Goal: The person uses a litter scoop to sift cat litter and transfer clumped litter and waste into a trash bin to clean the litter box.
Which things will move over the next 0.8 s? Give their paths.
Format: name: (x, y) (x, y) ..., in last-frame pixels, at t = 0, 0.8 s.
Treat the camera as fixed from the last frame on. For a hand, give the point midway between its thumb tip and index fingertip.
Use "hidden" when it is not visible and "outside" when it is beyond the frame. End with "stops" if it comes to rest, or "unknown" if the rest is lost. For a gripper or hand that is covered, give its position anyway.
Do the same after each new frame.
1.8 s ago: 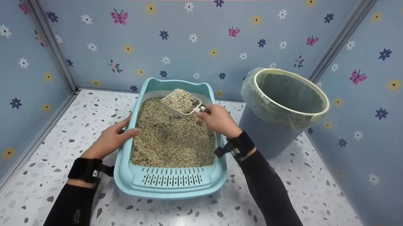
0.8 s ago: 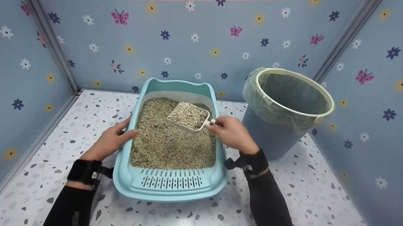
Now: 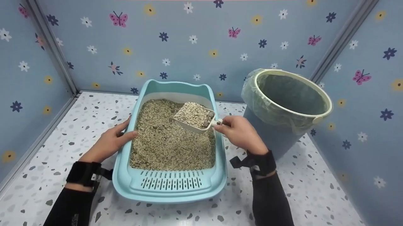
white slotted litter scoop: (196, 119) (195, 129)

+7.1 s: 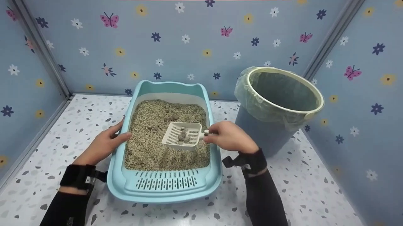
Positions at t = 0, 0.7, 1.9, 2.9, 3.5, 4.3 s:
white slotted litter scoop: hidden (187, 137) (196, 126) (276, 81) (275, 88) (276, 77)
gray clump of litter waste: hidden (184, 136) (190, 125) (269, 79) (265, 92) hidden

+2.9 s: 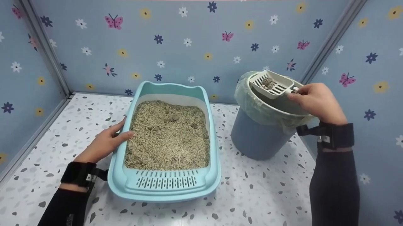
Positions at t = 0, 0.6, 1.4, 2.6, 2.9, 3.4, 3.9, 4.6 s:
white slotted litter scoop: (275, 85) (274, 92) (275, 82) (172, 102) (171, 105) (168, 112) (163, 118) (157, 136)
gray clump of litter waste: (268, 83) (264, 96) hidden hidden hidden hidden hidden hidden
right hand: (283, 96) (286, 100) (288, 92) (185, 102) (182, 104) (178, 111) (171, 119) (174, 134)

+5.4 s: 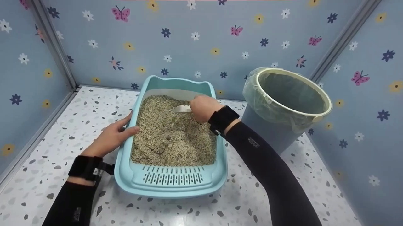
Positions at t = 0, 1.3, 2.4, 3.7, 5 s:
white slotted litter scoop: (181, 111) (180, 109) (172, 131) (166, 125) (184, 123)
right hand: (193, 110) (193, 112) (186, 134) (178, 125) (194, 121)

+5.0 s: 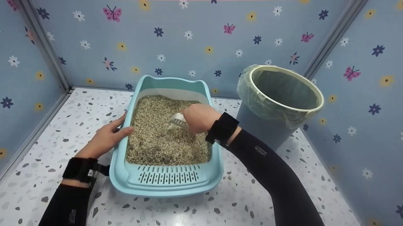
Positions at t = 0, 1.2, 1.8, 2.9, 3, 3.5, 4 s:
white slotted litter scoop: (178, 122) (157, 138) (168, 121) (175, 128) (175, 128) (179, 131) (179, 131)
right hand: (188, 120) (177, 138) (185, 123) (187, 131) (188, 134) (184, 126) (216, 114)

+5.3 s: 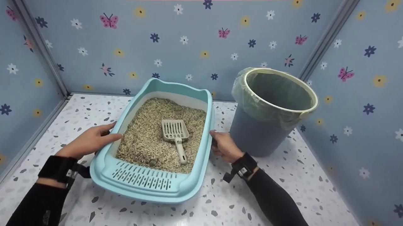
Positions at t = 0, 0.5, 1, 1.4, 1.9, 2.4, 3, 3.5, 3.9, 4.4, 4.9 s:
left hand: (115, 126) (107, 149) (103, 136) (97, 145) (94, 147) (86, 140) (87, 136) (91, 146) (92, 148) (92, 144) (93, 154)
right hand: (207, 133) (207, 123) (209, 132) (211, 125) (212, 124) (216, 129) (220, 130) (219, 126) (219, 127) (220, 132) (216, 127)

